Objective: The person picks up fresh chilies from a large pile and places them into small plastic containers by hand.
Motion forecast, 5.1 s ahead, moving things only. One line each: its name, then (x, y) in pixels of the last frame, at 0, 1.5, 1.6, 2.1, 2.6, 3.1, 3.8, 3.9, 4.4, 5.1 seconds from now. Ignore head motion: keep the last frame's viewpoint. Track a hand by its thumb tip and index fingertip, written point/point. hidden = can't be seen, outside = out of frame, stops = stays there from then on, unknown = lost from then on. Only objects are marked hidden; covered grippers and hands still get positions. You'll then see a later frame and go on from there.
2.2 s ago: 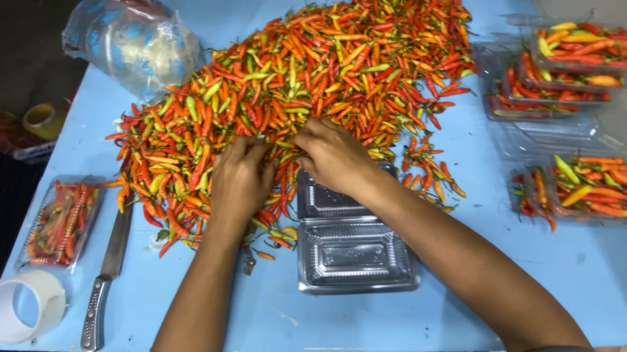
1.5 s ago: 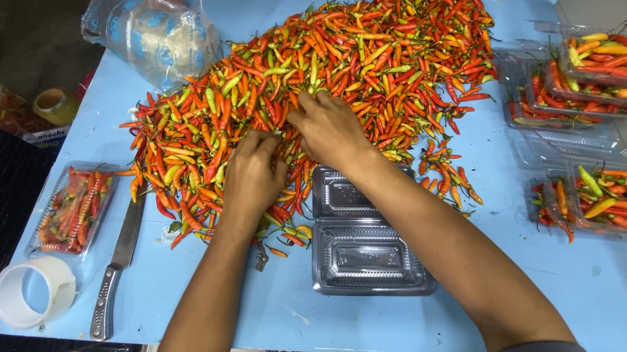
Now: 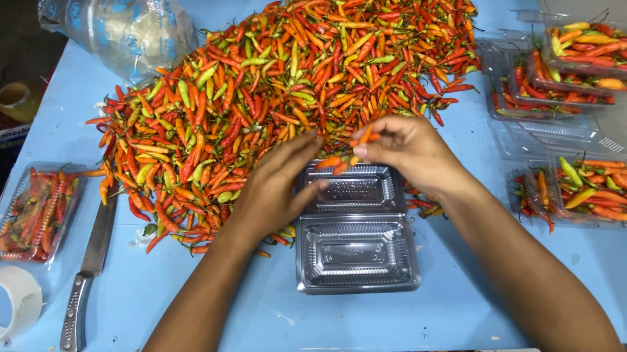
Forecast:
small bunch of orange chilies: (348, 154) (371, 242) (370, 243) (360, 239) (356, 240) (357, 241) (365, 244) (365, 244) (361, 242) (361, 242)
left hand: (323, 181)/(324, 145) (368, 248)/(367, 243) (364, 244)/(361, 243) (339, 234)/(337, 229) (258, 169)/(261, 154) (258, 168)/(261, 161) (347, 238)/(350, 240) (351, 239)/(351, 245) (346, 238)/(342, 242) (237, 141)/(228, 132)
right hand: (357, 153)/(354, 143) (375, 246)/(376, 242) (377, 245)/(376, 240) (376, 246)/(373, 241) (370, 251)/(369, 240) (370, 250)/(369, 240) (374, 238)/(373, 227) (373, 238)/(372, 227) (374, 237)/(373, 226) (373, 241)/(370, 230)

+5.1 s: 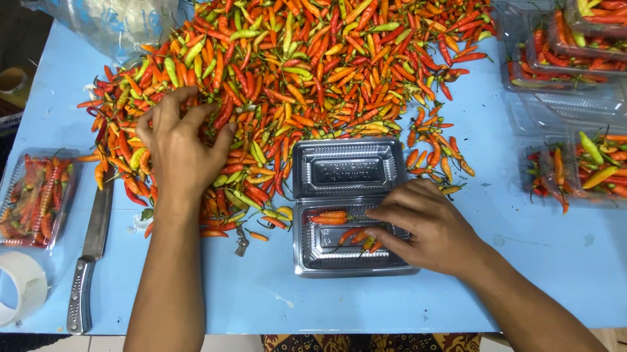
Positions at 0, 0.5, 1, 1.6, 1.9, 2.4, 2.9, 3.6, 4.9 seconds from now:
red chili: (224, 115) (224, 115) (224, 115) (240, 114) (321, 194) (344, 229) (336, 231) stops
left hand: (226, 125)/(215, 115) (223, 126)/(213, 121) (232, 129)/(219, 120) (245, 132)/(235, 125) (321, 201)/(321, 190) (341, 233)/(335, 229) (256, 147)/(257, 147) (212, 141)/(211, 117) (353, 224)/(348, 227)
right hand: (369, 229)/(366, 217) (387, 206)/(383, 195) (416, 169)/(418, 161) (383, 206)/(381, 188) stops

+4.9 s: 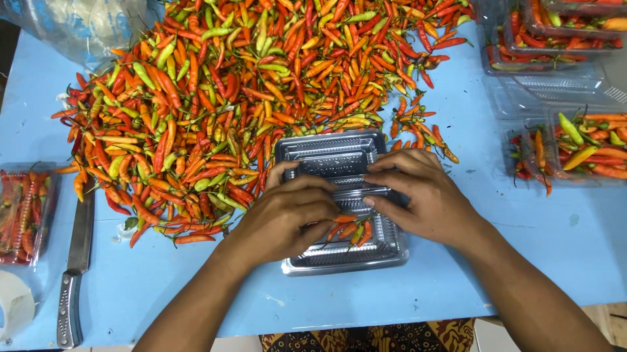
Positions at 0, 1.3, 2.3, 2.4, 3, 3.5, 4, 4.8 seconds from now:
red chili: (322, 228) (322, 228) (322, 228) (322, 228) (329, 233) (337, 237) (334, 241) (338, 251)
yellow-orange chili: hidden hidden (240, 146) (243, 142) (295, 189) (341, 231) (337, 237) (342, 239)
left hand: (337, 221)/(333, 224) (184, 141)/(160, 141) (232, 146)/(237, 139) (234, 146)/(239, 137) (353, 230)/(358, 214) (338, 242)/(331, 232) (331, 249)/(332, 237) (270, 157)/(264, 147)
right hand: (366, 203)/(364, 181) (367, 202)/(364, 182) (367, 202)/(364, 180) (367, 202)/(364, 180) (367, 201)/(366, 183) (355, 245)/(351, 237) (356, 234)/(353, 236) (415, 145)/(416, 135)

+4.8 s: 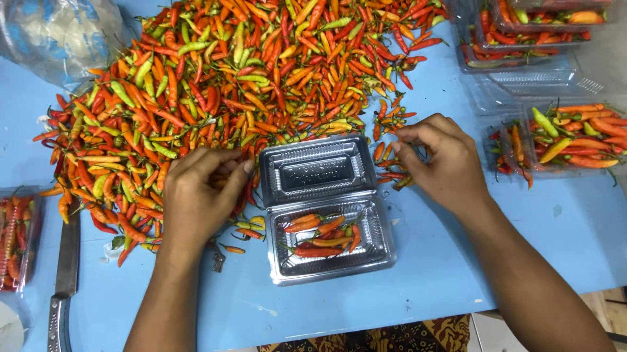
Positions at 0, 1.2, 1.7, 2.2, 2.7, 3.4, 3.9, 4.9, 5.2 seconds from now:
bunch of yellow, green and red chilies: (338, 127) (341, 119) (341, 117) (337, 120) (336, 117) (335, 240) (330, 234) (324, 240) (324, 240)
left hand: (252, 165)/(245, 156) (323, 131)/(335, 107) (325, 132)/(333, 105) (318, 129)/(333, 111) (320, 121)/(332, 111) (325, 251)/(322, 241) (311, 244)/(316, 226) (297, 197)/(302, 179) (300, 199)/(304, 182)
right hand: (396, 146)/(395, 135) (350, 129)/(341, 112) (348, 132)/(346, 112) (351, 125)/(350, 125) (345, 115)/(336, 105) (347, 243)/(328, 230) (361, 235)/(351, 229) (322, 226)/(315, 188) (322, 218)/(322, 183)

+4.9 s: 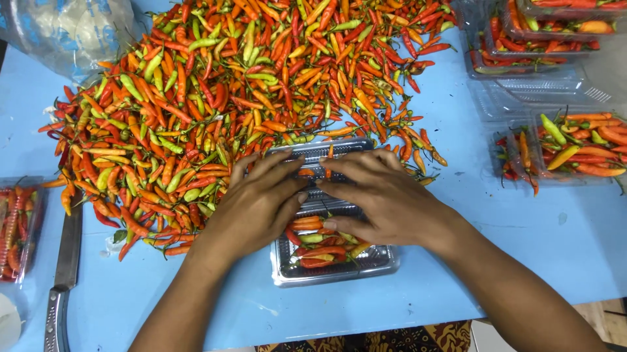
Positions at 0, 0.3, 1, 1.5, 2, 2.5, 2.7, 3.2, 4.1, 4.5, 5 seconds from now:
bunch of yellow, green and red chilies: (328, 242) (328, 242) (337, 241) (352, 249) (355, 250) (358, 247) (343, 244) (329, 251) stops
short orange chili: (307, 172) (308, 179) (337, 224) hidden hidden hidden hidden hidden hidden hidden hidden
left hand: (304, 197)/(309, 179) (307, 199)/(310, 182) (331, 242)/(336, 235) (345, 278)/(353, 251) (351, 276)/(353, 255) (354, 271)/(352, 256) (343, 261)/(342, 237) (217, 146)/(217, 139) (249, 176)/(239, 158) (249, 171)/(238, 158) (245, 171)/(239, 153)
right hand: (328, 227)/(321, 189) (328, 218)/(329, 184) (365, 282)/(358, 253) (368, 257)/(368, 247) (362, 252)/(374, 245) (361, 255)/(374, 248) (362, 252)/(360, 238) (325, 209)/(324, 198) (265, 138)/(244, 134) (268, 142)/(254, 136) (265, 145)/(253, 142)

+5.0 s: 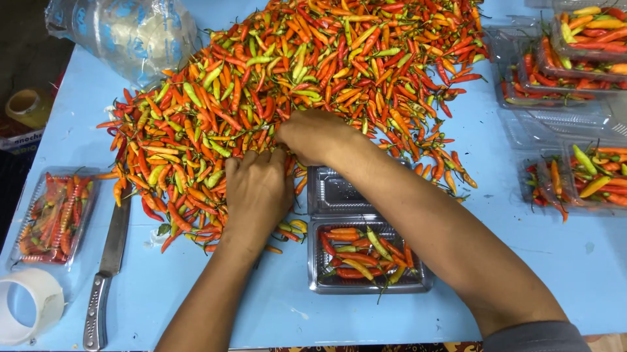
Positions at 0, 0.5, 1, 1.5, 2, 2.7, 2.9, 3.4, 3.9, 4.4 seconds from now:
bunch of red and orange chilies: (291, 161) (289, 162) (292, 158) (310, 158) (380, 238) (380, 245) (382, 243) (380, 242) (379, 244) (375, 247)
left hand: (285, 178)/(281, 161) (286, 180)/(278, 165) (280, 168)/(282, 151) (304, 164)/(307, 157) (376, 250)/(374, 236) (358, 254)/(362, 243) (366, 255)/(373, 240) (356, 258)/(340, 248) (339, 196)/(348, 180) (337, 191)/(338, 172)
right hand: (305, 156)/(293, 152) (303, 156)/(294, 151) (299, 154)/(281, 148) (318, 157)/(296, 151) (383, 245)/(385, 243) (405, 254)/(398, 244) (412, 244)/(405, 240) (417, 231)/(412, 213) (413, 245)/(411, 241) (402, 250)/(403, 248)

